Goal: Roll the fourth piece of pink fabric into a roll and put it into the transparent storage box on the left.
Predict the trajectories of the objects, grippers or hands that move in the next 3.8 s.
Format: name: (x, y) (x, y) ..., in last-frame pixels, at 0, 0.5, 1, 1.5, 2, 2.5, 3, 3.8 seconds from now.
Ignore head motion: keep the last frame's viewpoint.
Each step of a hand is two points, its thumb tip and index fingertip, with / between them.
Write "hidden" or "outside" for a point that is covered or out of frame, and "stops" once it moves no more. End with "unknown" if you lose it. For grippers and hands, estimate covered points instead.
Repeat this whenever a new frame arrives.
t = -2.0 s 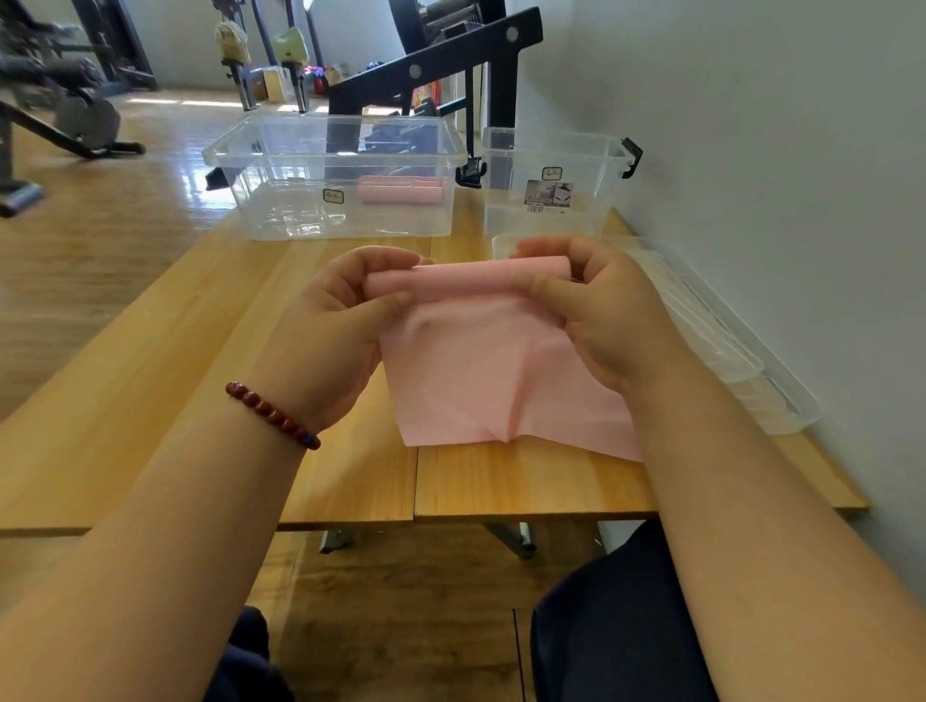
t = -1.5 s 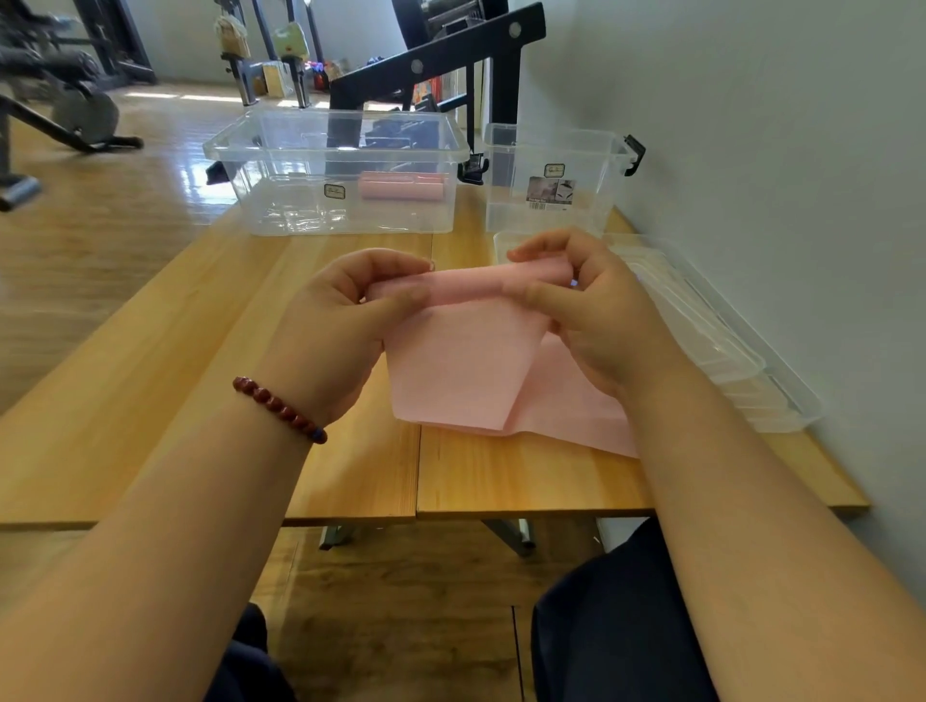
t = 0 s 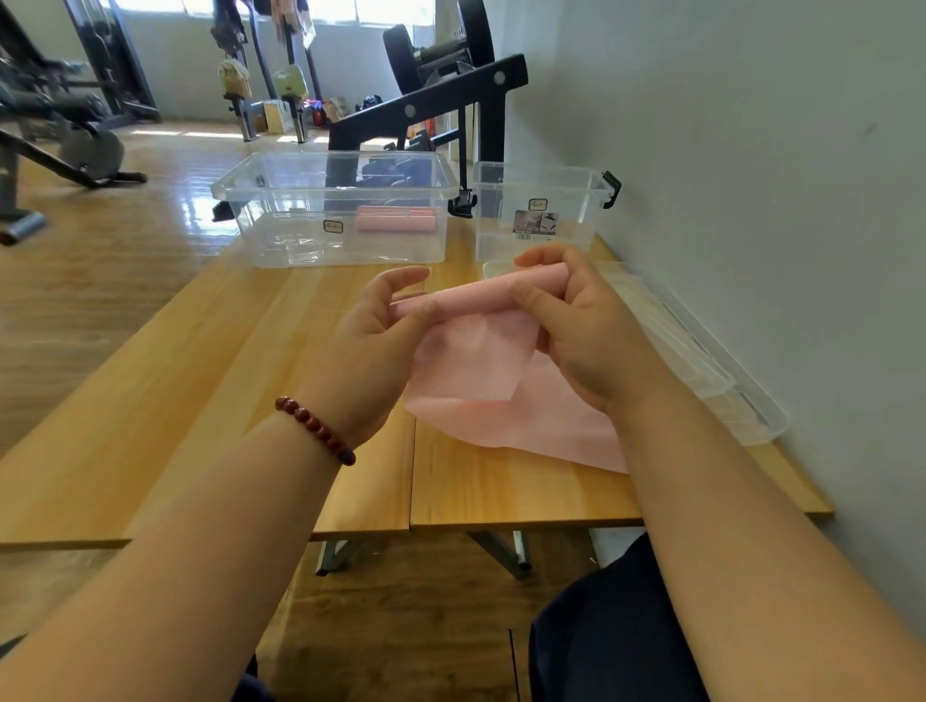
light pink fabric strip: (485, 355) (480, 352) (495, 356) (491, 353) (513, 295) (617, 225) (686, 200) (705, 169)
left hand: (437, 299)/(435, 266) (431, 302)/(418, 265) (435, 321)/(438, 301) (438, 310)/(430, 291) (454, 214)/(452, 176) (537, 98)/(556, 85) (641, 29)/outside (633, 39)/outside
right hand: (511, 283)/(512, 263) (507, 303)/(511, 276) (520, 288)/(520, 257) (513, 295)/(520, 258) (561, 203)/(575, 190) (712, 88)/(764, 31) (831, 36)/outside outside

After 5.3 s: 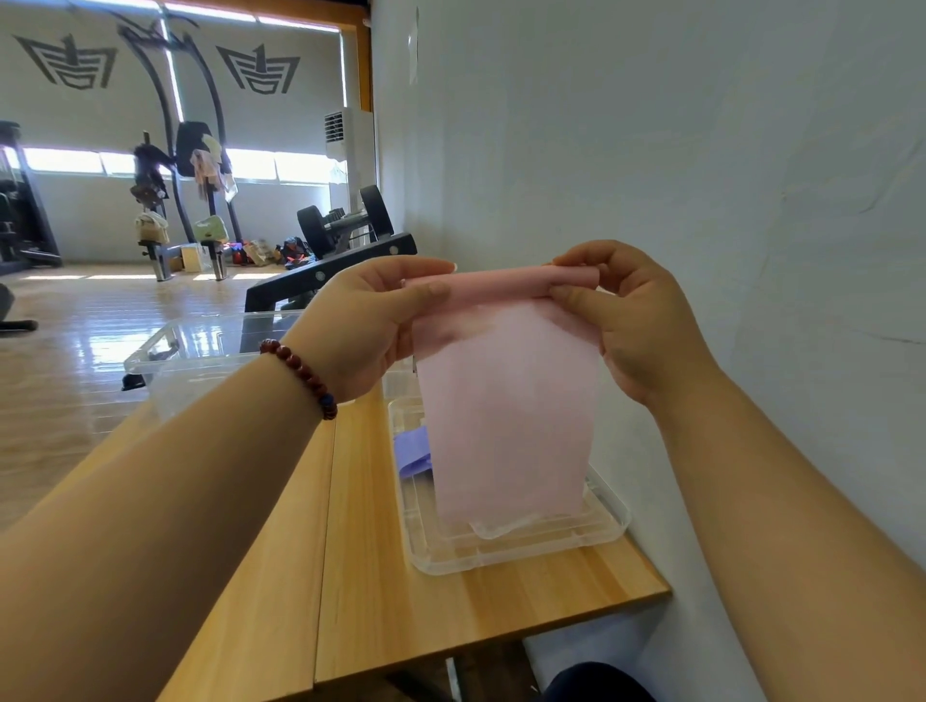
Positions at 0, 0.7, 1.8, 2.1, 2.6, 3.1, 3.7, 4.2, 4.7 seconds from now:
light pink fabric strip: (508, 376) (497, 382) (489, 388) (479, 395) (479, 385) stops
left hand: (441, 291)/(452, 273) (436, 304)/(447, 284) (439, 306)/(444, 289) (438, 308)/(444, 288) (436, 313)/(445, 298) (436, 314)/(445, 302) (442, 317)/(452, 303) (444, 325)/(452, 309) (439, 320)/(440, 291)
right hand: (552, 292)/(556, 268) (541, 299)/(548, 274) (538, 310)/(537, 286) (529, 304)/(529, 289) (523, 323)/(528, 285) (522, 324)/(523, 296) (515, 327)/(520, 304) (512, 334)/(517, 309) (505, 331)/(510, 310)

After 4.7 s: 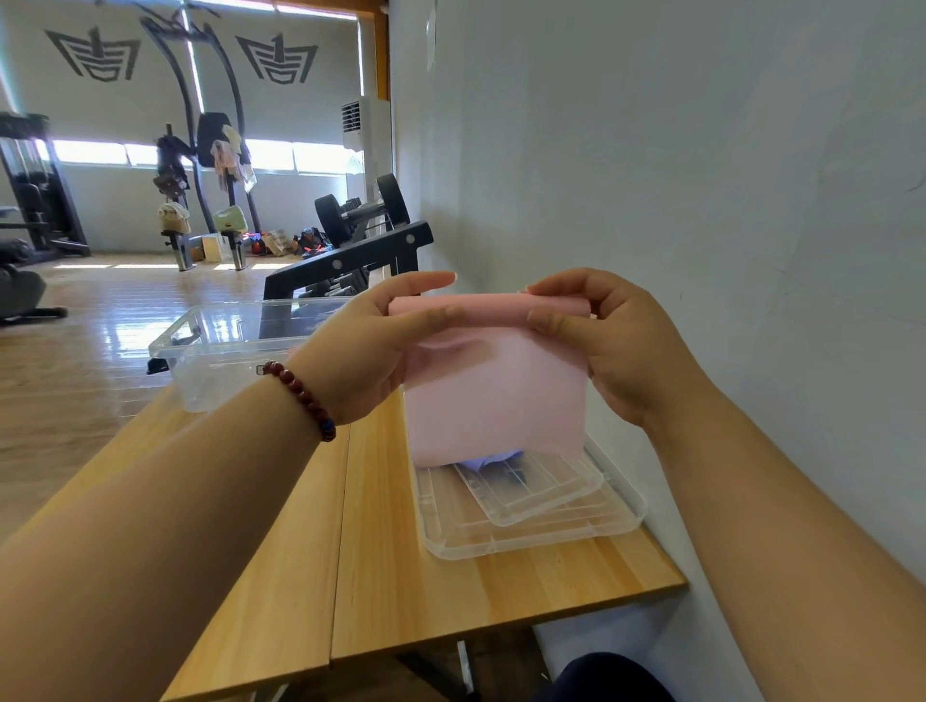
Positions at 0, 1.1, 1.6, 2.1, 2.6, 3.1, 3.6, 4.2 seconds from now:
light pink fabric strip: (495, 369) (475, 366) (470, 363) (478, 373) (475, 364) (477, 360) (472, 356) (472, 346)
left hand: (456, 304)/(458, 275) (446, 306)/(453, 309) (439, 324)/(445, 305) (441, 338)/(454, 316) (439, 341)/(450, 318) (438, 345)/(448, 321) stops
right hand: (524, 316)/(529, 294) (525, 320)/(525, 293) (520, 327)/(517, 302) (517, 326)/(520, 304) (520, 324)/(517, 310) (513, 323)/(509, 310) (505, 333)/(496, 318) (510, 337)/(504, 323)

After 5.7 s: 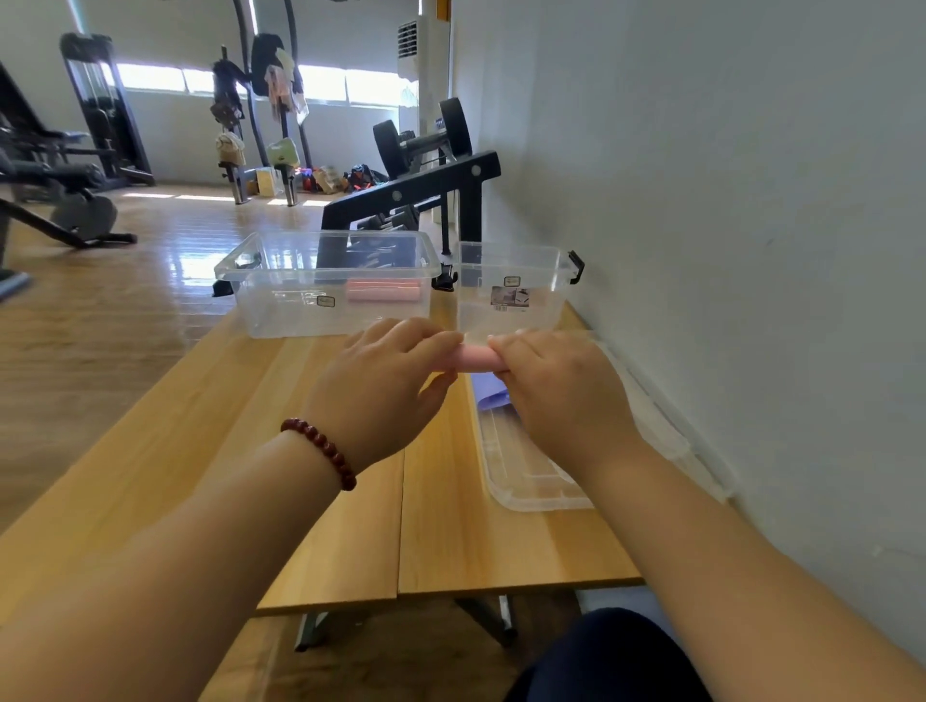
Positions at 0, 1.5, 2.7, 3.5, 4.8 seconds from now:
light pink fabric strip: (476, 358) (359, 279) (372, 304) (379, 325) (383, 319)
left hand: (448, 379)/(454, 345) (309, 236)/(308, 246) (313, 256)/(313, 257) (308, 265)/(311, 262) (307, 267)/(312, 264)
right hand: (509, 383)/(502, 351) (373, 226)/(370, 232) (373, 262)/(371, 267) (380, 282)/(378, 287) (383, 279)/(380, 282)

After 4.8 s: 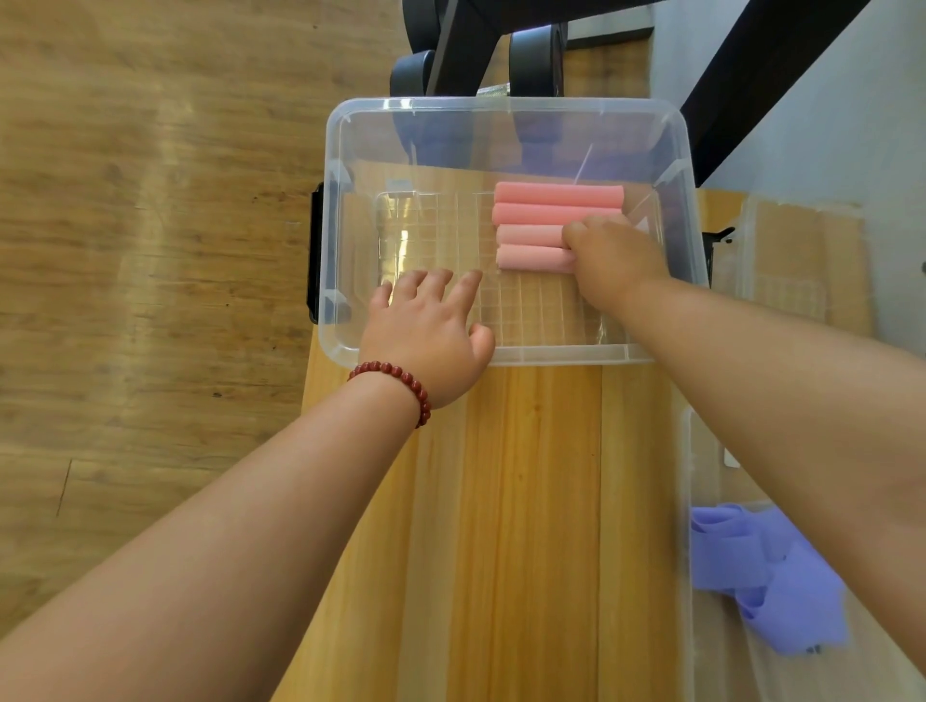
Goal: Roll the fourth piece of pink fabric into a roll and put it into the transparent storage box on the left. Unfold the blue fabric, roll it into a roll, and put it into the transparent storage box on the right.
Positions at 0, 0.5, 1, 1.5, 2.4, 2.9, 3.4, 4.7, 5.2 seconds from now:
blue-purple fabric band: (735, 550) (735, 550) (735, 550) (735, 550) (735, 550) (735, 550) (735, 550) (720, 552) (744, 621)
left hand: (475, 314)/(472, 258) (475, 313)/(472, 258) (478, 312)/(478, 264) (498, 396)/(502, 326) (574, 546)/(574, 488) (569, 549)/(564, 499) (571, 558)/(568, 508) (687, 610)/(686, 555) (747, 643)/(759, 598)
right hand: (582, 251)/(572, 242) (579, 250)/(570, 236) (581, 244)/(578, 236) (596, 357)/(593, 359) (595, 552)/(597, 521) (594, 558)/(593, 514) (587, 565)/(590, 522) (751, 593)/(751, 554) (778, 658)/(773, 660)

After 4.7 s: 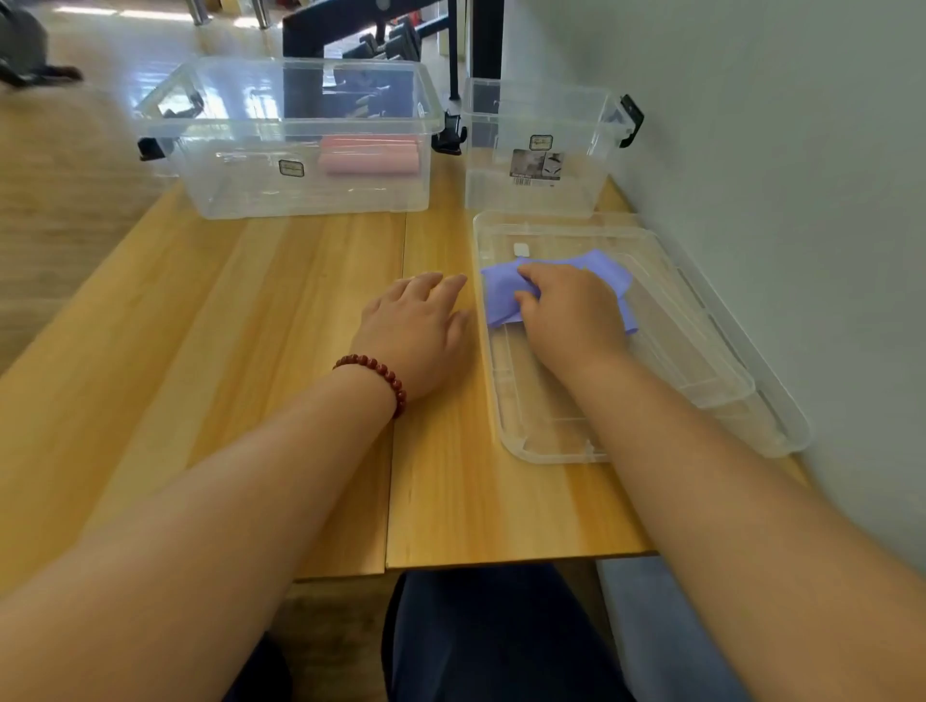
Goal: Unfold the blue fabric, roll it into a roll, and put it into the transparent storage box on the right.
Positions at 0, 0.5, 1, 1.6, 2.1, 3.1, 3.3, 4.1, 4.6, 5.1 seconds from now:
blue-purple fabric band: (509, 291) (507, 281) (494, 255) (468, 225) (470, 239) (525, 261) (530, 258) (477, 319) (462, 324) (464, 321)
left hand: (465, 303)/(459, 267) (492, 262)/(492, 224) (467, 234)/(476, 238) (413, 153)/(437, 159) (405, 125)/(443, 148) (438, 356)/(441, 346) (420, 361)/(420, 374) (328, 369)/(339, 348) (292, 352)/(331, 359) (320, 350)/(329, 355)
right hand: (526, 287)/(526, 271) (514, 252)/(505, 248) (503, 249)/(501, 256) (480, 155)/(468, 150) (484, 149)/(477, 156) (631, 123)/(638, 119) (641, 123)/(655, 103) (618, 272)/(620, 259) (615, 282)/(614, 264) (616, 294)/(611, 270)

